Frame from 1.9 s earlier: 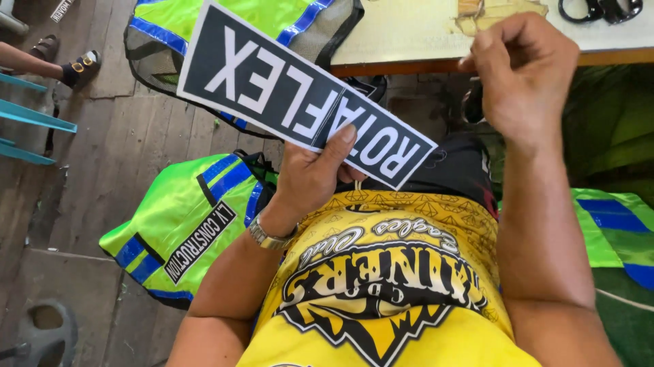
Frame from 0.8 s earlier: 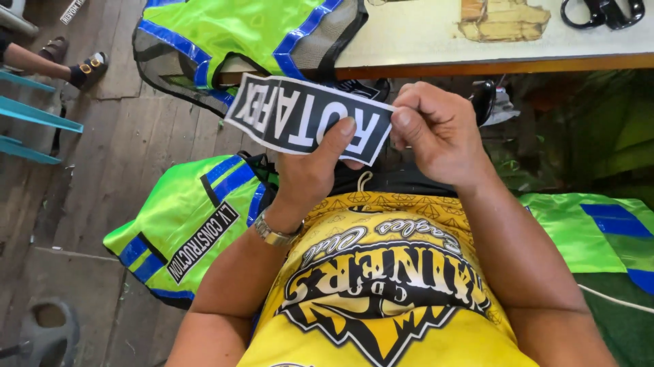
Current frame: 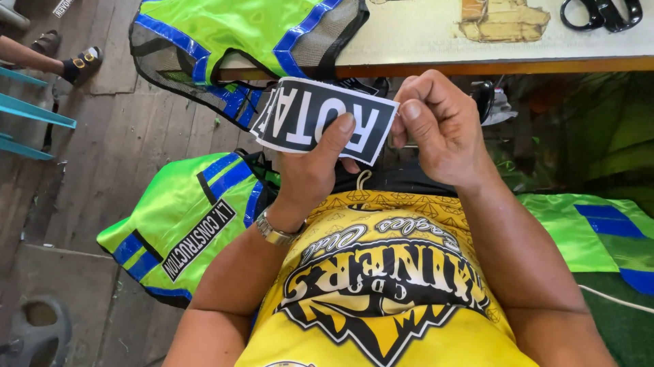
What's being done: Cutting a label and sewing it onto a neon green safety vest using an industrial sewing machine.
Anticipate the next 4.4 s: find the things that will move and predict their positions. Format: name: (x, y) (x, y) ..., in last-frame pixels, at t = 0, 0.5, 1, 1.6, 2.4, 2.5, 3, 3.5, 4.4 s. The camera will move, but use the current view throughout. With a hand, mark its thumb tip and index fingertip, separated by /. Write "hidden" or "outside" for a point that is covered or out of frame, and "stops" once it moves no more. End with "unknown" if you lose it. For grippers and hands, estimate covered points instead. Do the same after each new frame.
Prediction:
black and white ROTAFLEX label: (310, 118) (307, 121) (306, 120) (301, 117) (311, 117) (298, 111) (328, 102) (329, 102) (323, 110)
left hand: (348, 125)/(333, 105) (343, 122)/(341, 113) (336, 117)/(346, 120) (339, 116)/(331, 108) (330, 116)/(341, 124) (312, 108)/(326, 118) (344, 113)/(360, 128) (347, 117)/(345, 95) (361, 119)/(353, 93)
right hand: (408, 105)/(404, 118) (401, 105)/(396, 121) (396, 120)/(386, 109) (416, 106)/(407, 116) (424, 113)/(410, 140) (462, 90)/(441, 118) (394, 99)/(387, 111) (382, 119)/(383, 139) (377, 119)/(379, 110)

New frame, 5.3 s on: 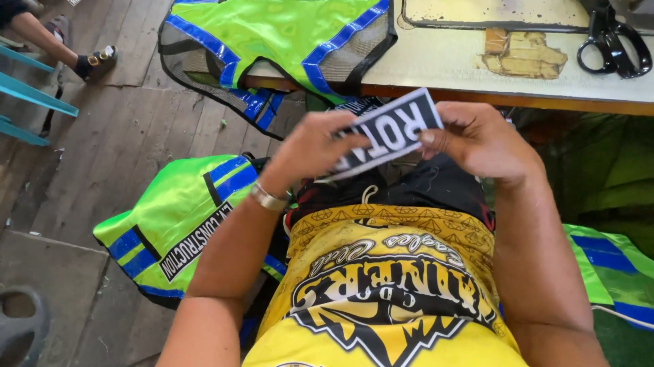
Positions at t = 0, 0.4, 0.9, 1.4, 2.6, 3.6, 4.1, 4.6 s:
black and white ROTAFLEX label: (363, 141) (242, 37) (257, 18) stops
black scissors: (610, 41) (610, 41) (610, 41) (610, 41) (605, 57) hidden hidden hidden
left hand: (367, 137)/(368, 136) (235, 12)/outside (297, 172)/(302, 162) (338, 182)/(340, 167) (527, 89)/(553, 139) (351, 29)/(369, 10) outside (270, 4)/outside
right hand: (424, 138)/(410, 131) (394, 151)/(388, 137) (468, 204)/(464, 200) (498, 168)/(490, 165) (588, 54)/(597, 47) unknown

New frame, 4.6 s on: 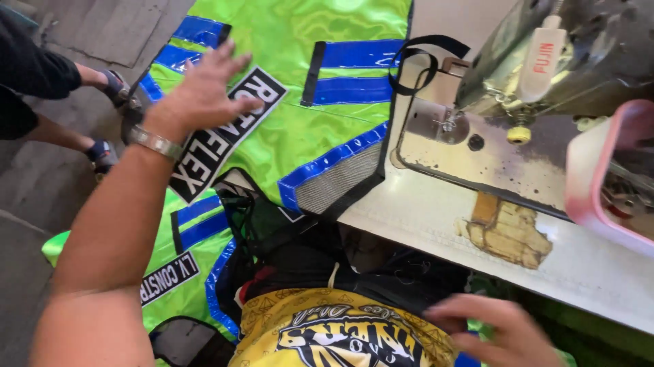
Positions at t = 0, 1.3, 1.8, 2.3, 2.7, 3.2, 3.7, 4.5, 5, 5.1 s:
black and white ROTAFLEX label: (226, 136) (364, 170) (378, 183) (375, 182) (379, 159) (368, 153) stops
neon green vest with blue stripes and mesh: (281, 87) (330, 148) (372, 165) (363, 159) (355, 153) (356, 153) (362, 156) stops
left hand: (271, 99)/(258, 51) (395, 124)/(423, 105) (400, 120)/(412, 89) (400, 121)/(411, 88) (381, 88)/(377, 90) (364, 86)/(371, 53) (458, 147)/(455, 143) (462, 152)/(460, 146) (450, 130)/(447, 136) (451, 136)/(447, 137)
right hand: (456, 325)/(435, 300) (510, 253)/(526, 209) outside (473, 136)/(466, 121) (453, 141)/(453, 135) (509, 148)/(527, 150) (580, 271)/(595, 257) (527, 229)/(571, 202) stops

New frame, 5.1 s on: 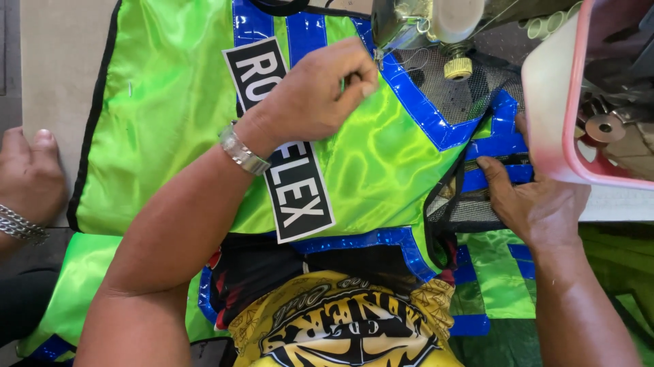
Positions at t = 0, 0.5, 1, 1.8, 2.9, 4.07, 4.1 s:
neon green vest with blue stripes and mesh: (286, 135) (288, 131) (286, 132) (289, 135) (299, 139) (296, 162) (297, 163)
left hand: (372, 87)/(367, 90) (388, 98)/(372, 113) (385, 100)/(381, 106) (358, 75)/(362, 81) (353, 82)/(365, 41) (363, 93)/(366, 41) (364, 97)/(368, 43)
right hand: (482, 158)/(522, 118) (485, 156)/(525, 118) (484, 156)/(524, 118) (484, 155)/(515, 160) (537, 151)/(553, 139) (555, 204)/(571, 240) (530, 201)/(554, 227)

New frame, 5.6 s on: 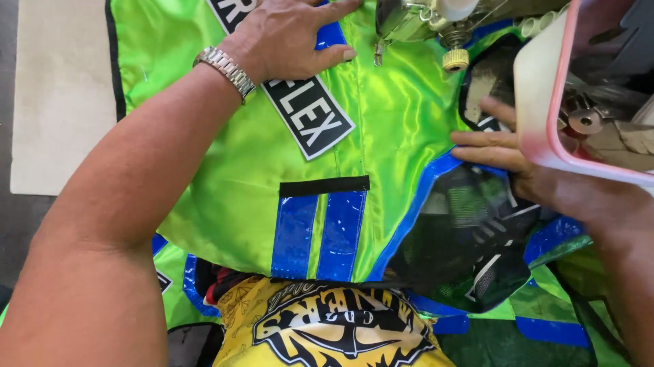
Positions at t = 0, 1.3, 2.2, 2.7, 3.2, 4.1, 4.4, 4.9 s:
black and white ROTAFLEX label: (279, 67) (294, 97) (253, 47) (261, 48) (234, 45) (239, 53) (215, 52) (215, 52)
neon green vest with blue stripes and mesh: (332, 133) (308, 124) (309, 128) (312, 129) (313, 128) (310, 128) (306, 128) (293, 138)
left hand: (356, 47)/outside (300, 131)/(300, 60) (328, 56)/(337, 49) (346, 61)/(343, 47) (324, 54)/(321, 37) (341, 76)/(333, 51) (341, 85)/(327, 42) (332, 87)/(326, 43)
right hand: (541, 178)/(454, 150) (456, 233)/(440, 213) (436, 212)/(427, 200) (438, 204)/(429, 196) (440, 202)/(433, 196) (441, 203)/(426, 187) (383, 118)/(379, 106) (335, 65)/(352, 51)

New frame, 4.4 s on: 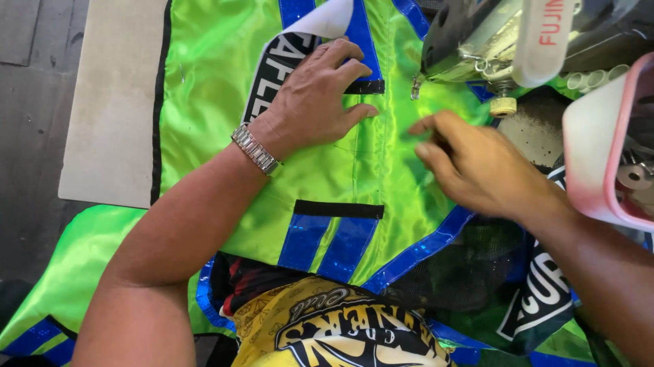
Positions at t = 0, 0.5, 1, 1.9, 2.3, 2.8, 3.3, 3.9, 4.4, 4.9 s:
black and white ROTAFLEX label: (278, 76) (278, 76) (278, 76) (278, 76) (278, 76) (278, 76) (278, 76) (278, 76) (278, 76) (268, 87)
neon green vest with blue stripes and mesh: (342, 151) (330, 160) stops
left hand: (378, 112)/(369, 73) (370, 113)/(367, 73) (366, 121)/(369, 80) (353, 135)/(357, 92) (351, 129)/(359, 99) (368, 99)/(363, 113) (367, 95)/(360, 104) (372, 98)/(366, 90) (390, 43)/(376, 41) (296, 29)/outside
right hand: (419, 147)/(413, 134) (372, 93)/(389, 81) (391, 87)/(400, 86) (376, 93)/(394, 93) (390, 126)/(405, 128) (387, 121)/(396, 132) (383, 123)/(391, 125) stops

